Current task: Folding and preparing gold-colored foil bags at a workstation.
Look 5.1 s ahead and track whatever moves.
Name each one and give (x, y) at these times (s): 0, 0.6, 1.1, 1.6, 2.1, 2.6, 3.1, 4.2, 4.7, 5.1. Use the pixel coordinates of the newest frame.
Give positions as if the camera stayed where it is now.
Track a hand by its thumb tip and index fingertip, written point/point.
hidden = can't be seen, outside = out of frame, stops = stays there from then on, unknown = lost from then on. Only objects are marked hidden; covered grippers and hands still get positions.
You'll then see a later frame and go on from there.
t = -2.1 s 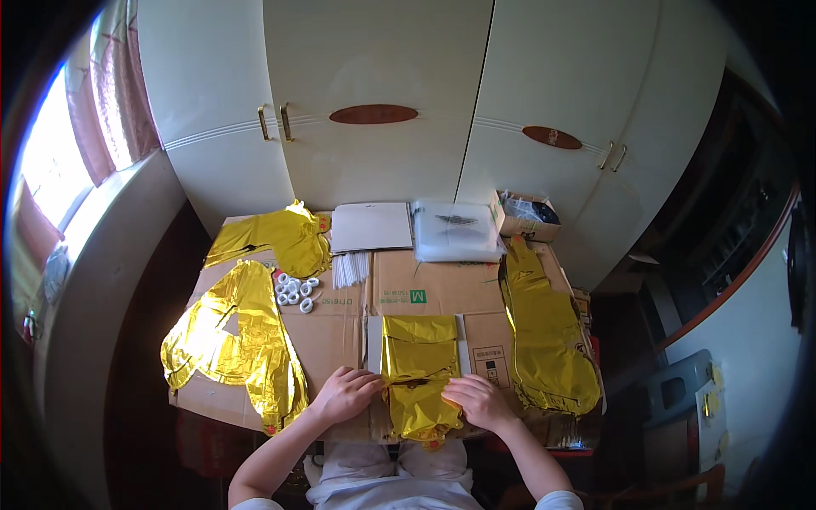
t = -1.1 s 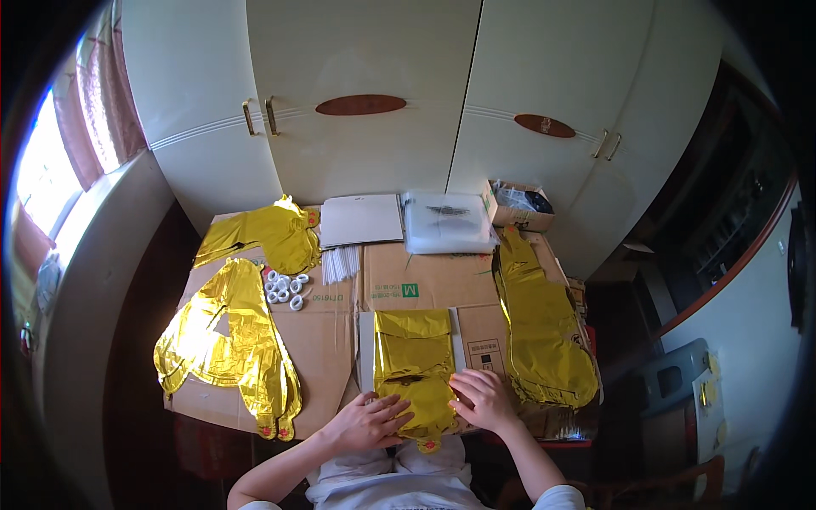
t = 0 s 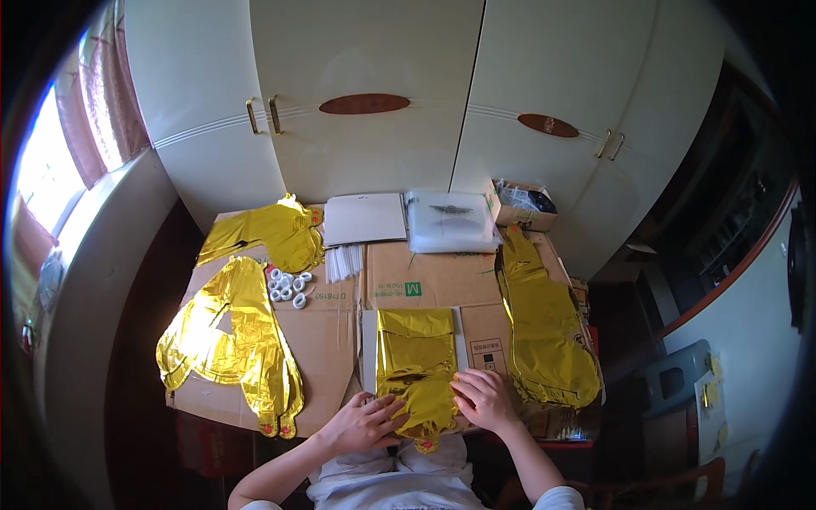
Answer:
grey card with hang slot: (365, 218) (365, 218) (365, 218) (365, 218) (365, 218) (364, 217) (363, 212) (418, 321) stops
left hand: (396, 440)/(407, 415) (375, 386)/(380, 366) (363, 385)/(381, 369) (374, 384)/(390, 370) (339, 340)/(343, 323) (360, 247)/(351, 227) (348, 244)/(346, 240) (374, 350)/(370, 343) stops
right hand: (458, 397)/(456, 385) (432, 386)/(428, 366) (476, 389)/(481, 360) (522, 388)/(533, 360) (451, 322)/(447, 306) (444, 325)/(440, 314) (437, 317)/(430, 306) (452, 338)/(469, 306) stops

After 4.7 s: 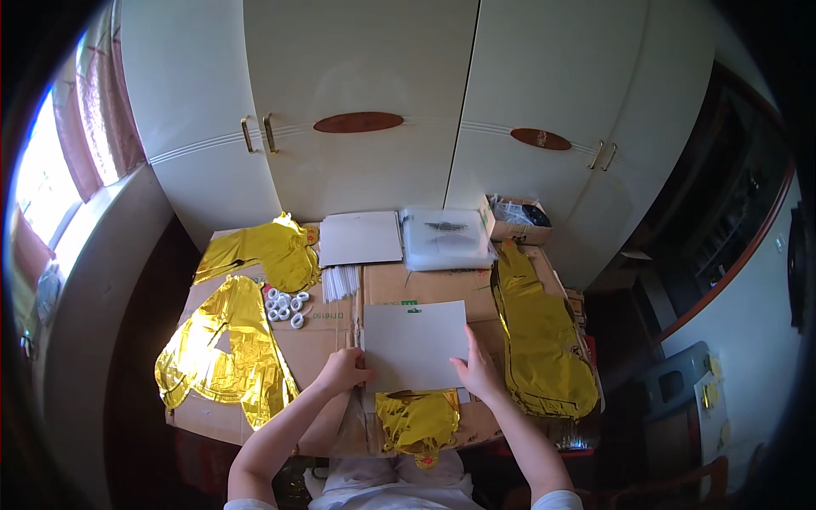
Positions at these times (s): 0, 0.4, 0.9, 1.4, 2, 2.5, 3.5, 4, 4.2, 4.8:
folded gold foil balloon: (418, 421) (418, 421) (418, 421) (418, 421) (419, 419) (419, 420) (417, 399) (416, 367) stops
left hand: (375, 373)/(366, 365) (374, 373)/(365, 364) (375, 374)/(364, 367) (373, 376)/(370, 350) (373, 402)/(381, 393) (369, 400)/(381, 392) (378, 426)/(385, 399) (384, 394)/(381, 389) (384, 390)/(380, 388) (381, 403)/(381, 386)
right hand: (451, 358)/(468, 325) (451, 358)/(464, 327) (441, 381)/(431, 372) (441, 386)/(429, 382) (441, 387)/(436, 381) (454, 396)/(447, 391) (453, 392)/(452, 387) (447, 367)/(449, 362) (443, 374)/(455, 358) (449, 393)/(455, 372)

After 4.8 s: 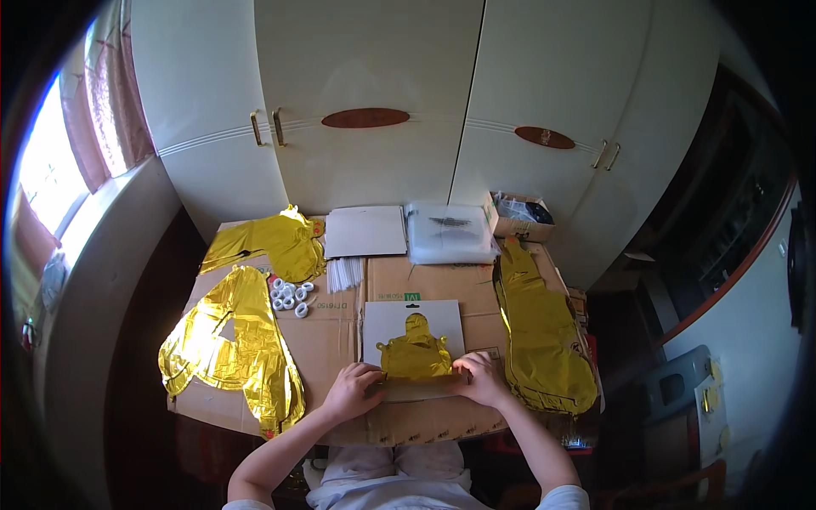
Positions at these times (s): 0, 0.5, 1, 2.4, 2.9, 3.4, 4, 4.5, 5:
folded gold foil balloon: (416, 356) (423, 405) (420, 415) (418, 408) (422, 413) (422, 413) (415, 355) stops
left hand: (381, 393)/(382, 377) (375, 413)/(391, 405) (385, 395)/(396, 370) (370, 409)/(385, 384) (381, 403)/(391, 385) (382, 400)/(391, 385) (389, 382)/(381, 380) (391, 377)/(381, 374) (384, 373)/(371, 372)
right hand: (449, 386)/(455, 365) (452, 400)/(447, 364) (454, 403)/(439, 388) (454, 388)/(448, 380) (458, 387)/(451, 381) (456, 387)/(451, 381) (448, 372)/(456, 376) (448, 372)/(453, 360) (448, 375)/(443, 368)

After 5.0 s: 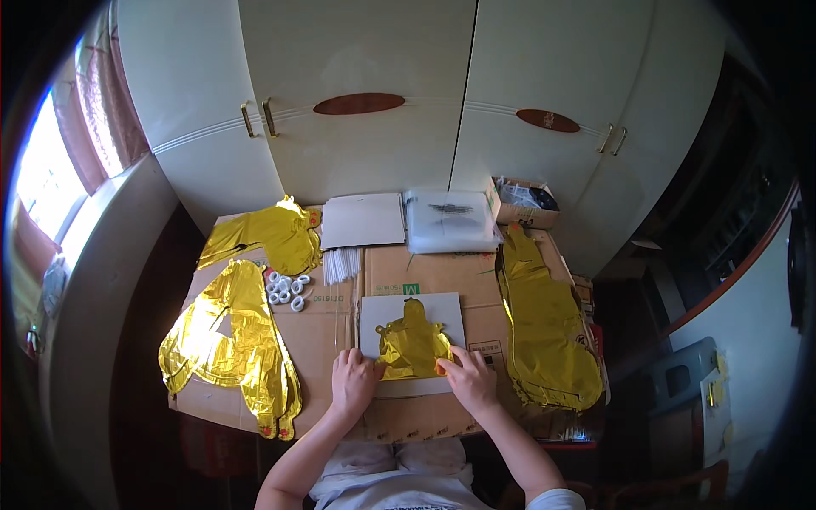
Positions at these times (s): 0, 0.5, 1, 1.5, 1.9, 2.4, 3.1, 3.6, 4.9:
left hand: (383, 367)/(369, 366) (443, 423)/(426, 378) (438, 424)/(424, 376) (438, 423)/(424, 375) (427, 419)/(405, 369) (410, 410)/(389, 368) (436, 390)/(428, 344) (438, 393)/(432, 346) (438, 392)/(436, 350)
right hand: (449, 369)/(443, 362) (448, 369)/(443, 363) (453, 369)/(447, 360) (424, 396)/(430, 366) (427, 395)/(429, 368) unknown

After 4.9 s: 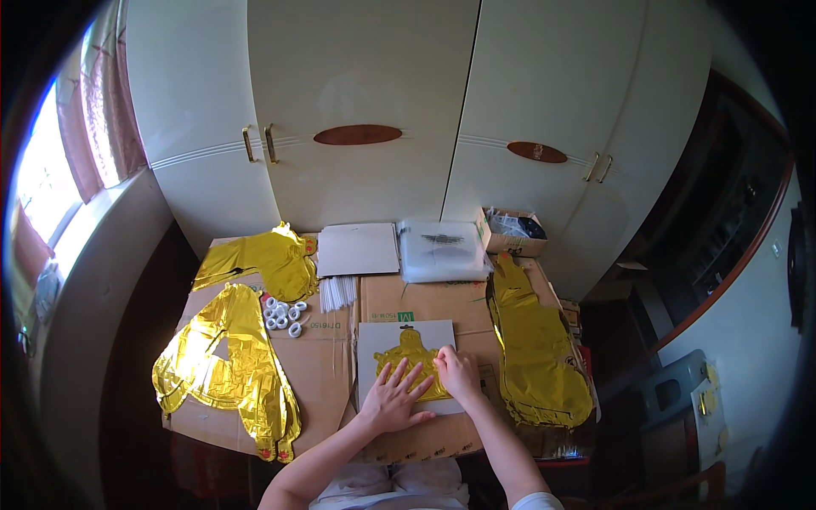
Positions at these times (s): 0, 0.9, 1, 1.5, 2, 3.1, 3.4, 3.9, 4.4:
right hand: (435, 359)/(442, 357) (435, 390)/(437, 373) (440, 374)/(447, 360) (438, 365)/(439, 364) (438, 365)/(441, 363) (440, 397)/(438, 366) (440, 397)/(437, 366) (439, 398)/(437, 365) (434, 395)/(431, 367)

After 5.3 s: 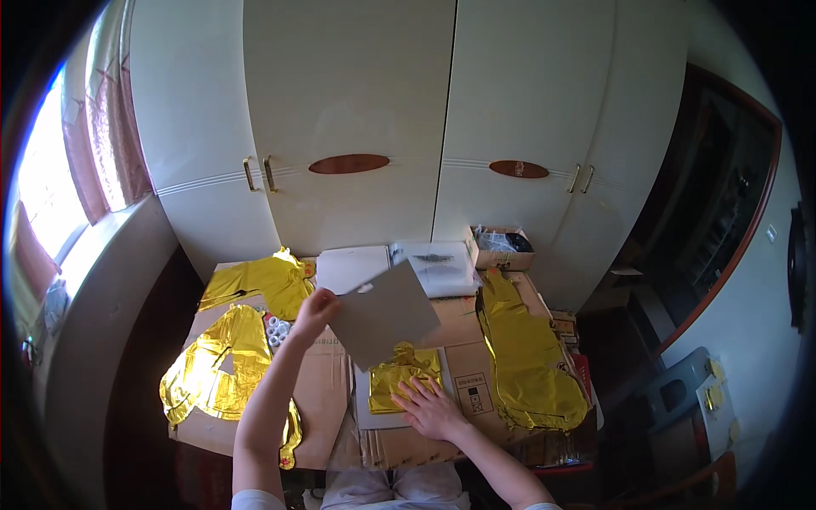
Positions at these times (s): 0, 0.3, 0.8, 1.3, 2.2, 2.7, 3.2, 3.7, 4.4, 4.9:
grey card with hang slot: (384, 315) (332, 307) (330, 332) stops
left hand: (339, 303)/(337, 303) (290, 303)/(285, 304) (385, 438)/(381, 416) (397, 441)/(385, 412) (408, 442)/(398, 411) (410, 442)/(399, 410) (411, 442)/(402, 408) (415, 440)/(411, 408) (425, 448)/(423, 407) (422, 447)/(409, 403)
right hand: (404, 416)/(394, 392) (403, 416)/(393, 392) (404, 416)/(394, 394) (404, 415)/(397, 392) (443, 383)/(450, 373) (435, 398)/(446, 380) (434, 399)/(445, 380) (436, 402)/(449, 382) (437, 416)/(430, 405) (437, 430)/(434, 409)

